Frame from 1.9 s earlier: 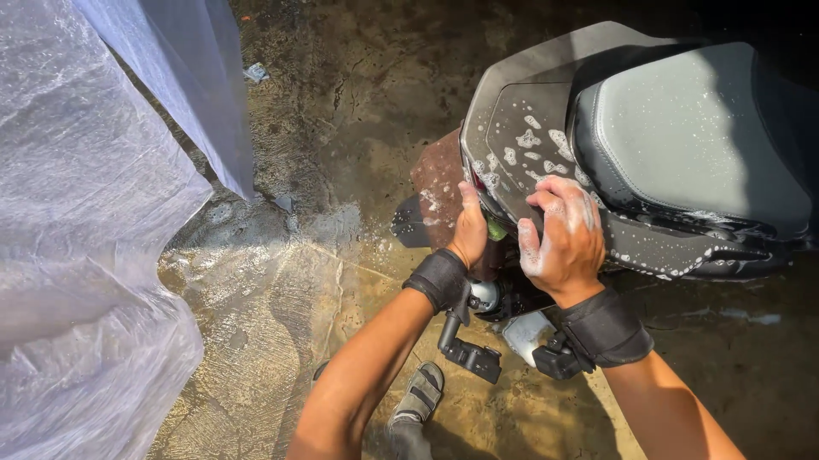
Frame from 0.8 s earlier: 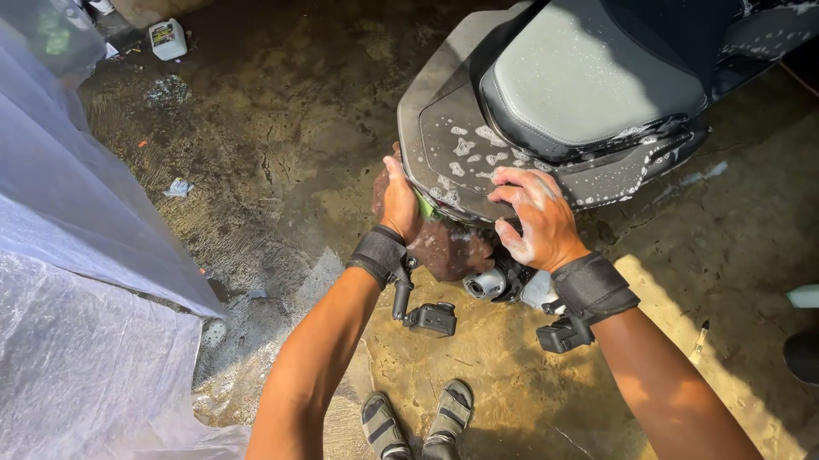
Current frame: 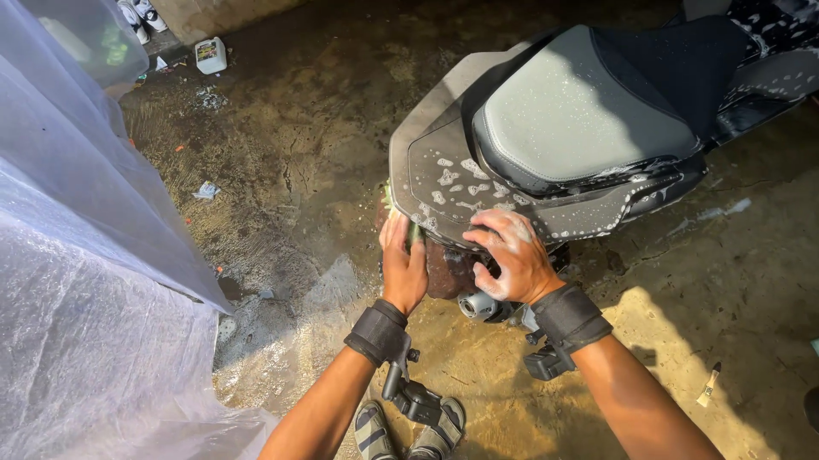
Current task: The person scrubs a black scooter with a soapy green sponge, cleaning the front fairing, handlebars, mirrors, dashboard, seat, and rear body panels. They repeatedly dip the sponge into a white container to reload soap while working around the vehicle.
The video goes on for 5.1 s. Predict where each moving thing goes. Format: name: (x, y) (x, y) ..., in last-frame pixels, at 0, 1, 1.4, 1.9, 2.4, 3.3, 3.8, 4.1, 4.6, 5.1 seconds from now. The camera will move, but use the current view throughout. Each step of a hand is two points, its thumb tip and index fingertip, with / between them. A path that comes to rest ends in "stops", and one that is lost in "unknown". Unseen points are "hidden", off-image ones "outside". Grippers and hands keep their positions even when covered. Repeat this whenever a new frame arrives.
green soapy sponge: (402, 217) (388, 250) (461, 275) (392, 255) (488, 268) (516, 263) (443, 254) (423, 240) (425, 214) (416, 247)
left hand: (418, 240)/(405, 211) (369, 232)/(368, 209) (356, 235)/(368, 221) (367, 237)/(375, 222) (373, 229)/(380, 206) (407, 225)/(413, 199) (420, 226)/(426, 195) (415, 230)/(425, 200) (411, 232)/(422, 208) (412, 246)/(422, 230)
right hand: (481, 265)/(472, 234) (388, 261)/(397, 246) (458, 287)/(477, 269) (397, 272)/(410, 267) (493, 272)/(508, 257) (507, 267)/(511, 268) (440, 254)/(449, 258) (418, 241)/(427, 245) (421, 223)/(427, 226) (409, 260)/(431, 250)

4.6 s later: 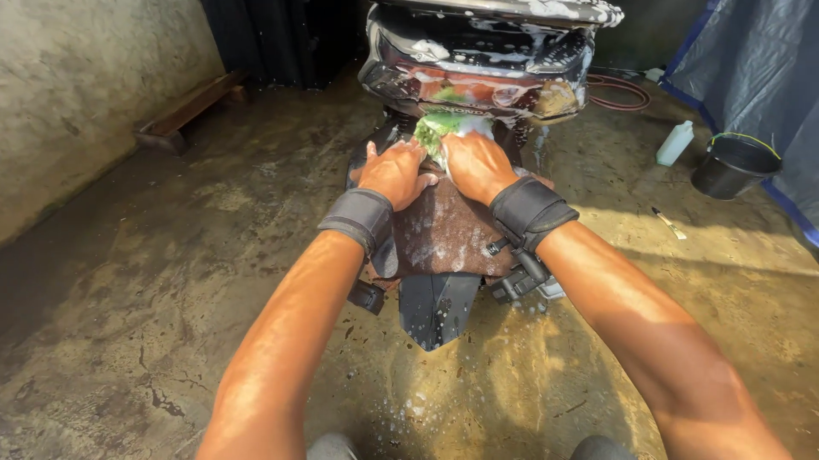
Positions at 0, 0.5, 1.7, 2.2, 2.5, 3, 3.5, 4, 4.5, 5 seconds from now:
green soapy sponge: (443, 133) (479, 150) (537, 115) (537, 108) (472, 115) (408, 97) (379, 79) (407, 89) (524, 91) (556, 107)
left hand: (433, 182)/(423, 151) (455, 184)/(454, 152) (512, 162)/(523, 113) (467, 146)/(469, 99) (435, 140)/(436, 92) (384, 149)/(361, 83) (382, 145)/(361, 78) (410, 124)/(390, 60) (429, 117)/(406, 44) (428, 106)/(404, 62)
right hand: (445, 147)/(452, 150) (484, 173)/(499, 137) (546, 121)/(556, 95) (541, 114)/(562, 93) (483, 122)/(484, 99) (392, 123)/(386, 105) (380, 110)/(377, 72) (435, 114)/(418, 83) (553, 98)/(553, 57) (572, 119)/(571, 80)

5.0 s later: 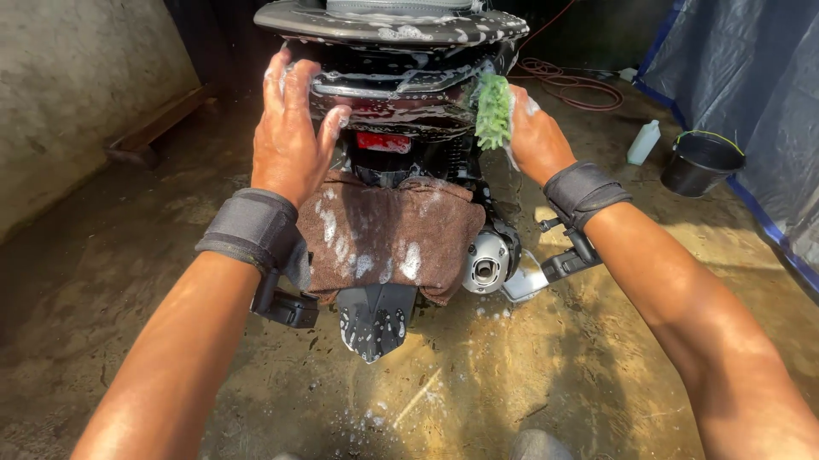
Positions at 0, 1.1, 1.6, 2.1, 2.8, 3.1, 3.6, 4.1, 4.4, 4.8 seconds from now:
green soapy sponge: (494, 111) hidden hidden hidden (444, 227) hidden hidden hidden hidden (477, 156)
left hand: (344, 113)/(310, 66) (301, 172)/(277, 123) (346, 227)/(336, 218) (488, 179)/(448, 184) (479, 218)/(456, 184) (494, 205)/(472, 160) (489, 209)/(451, 132) (477, 226)/(415, 181) (465, 238)/(403, 198) (464, 200)/(408, 153)
right hand: (511, 123)/(507, 83) (443, 218)/(447, 217) (438, 205)/(432, 197) (471, 181)/(464, 171) (450, 236)/(449, 229) (452, 268)/(444, 253) (474, 240)/(449, 224) (462, 248)/(453, 220) (478, 228)/(463, 204) (478, 141)/(476, 145)

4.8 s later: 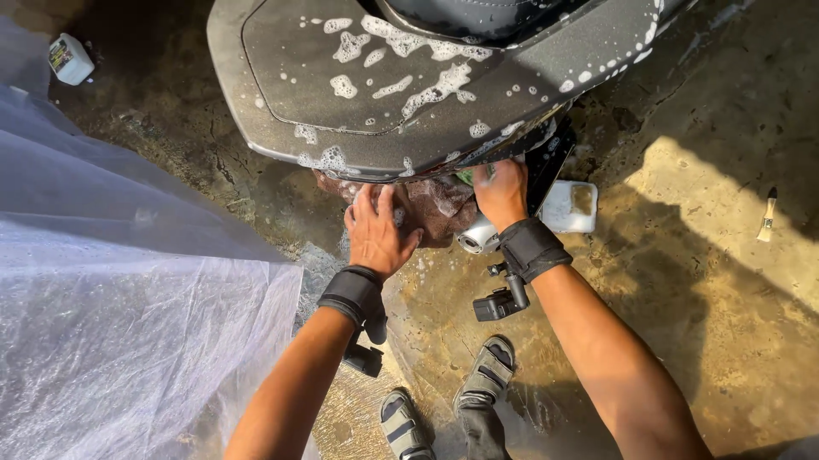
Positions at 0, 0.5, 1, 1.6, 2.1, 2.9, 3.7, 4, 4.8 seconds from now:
green soapy sponge: (471, 175) (479, 176) (544, 153) (571, 148) (488, 198) (356, 133) (502, 90) (385, 159) (585, 33)
left hand: (418, 234)/(387, 183) (456, 228)/(448, 174) (469, 233)/(455, 178) (453, 279)/(454, 217) (402, 244)/(377, 167) (404, 198)/(323, 112) (410, 194)/(317, 101) (401, 195)/(328, 103) (443, 203)/(354, 106)
right hand: (478, 162)/(479, 159) (479, 164)/(479, 163) (551, 141)/(559, 126) (569, 163)/(590, 138) (478, 226)/(504, 198) (376, 152)/(338, 100) (505, 114)/(489, 79) (393, 182)/(375, 137) (585, 60)/(591, 6)

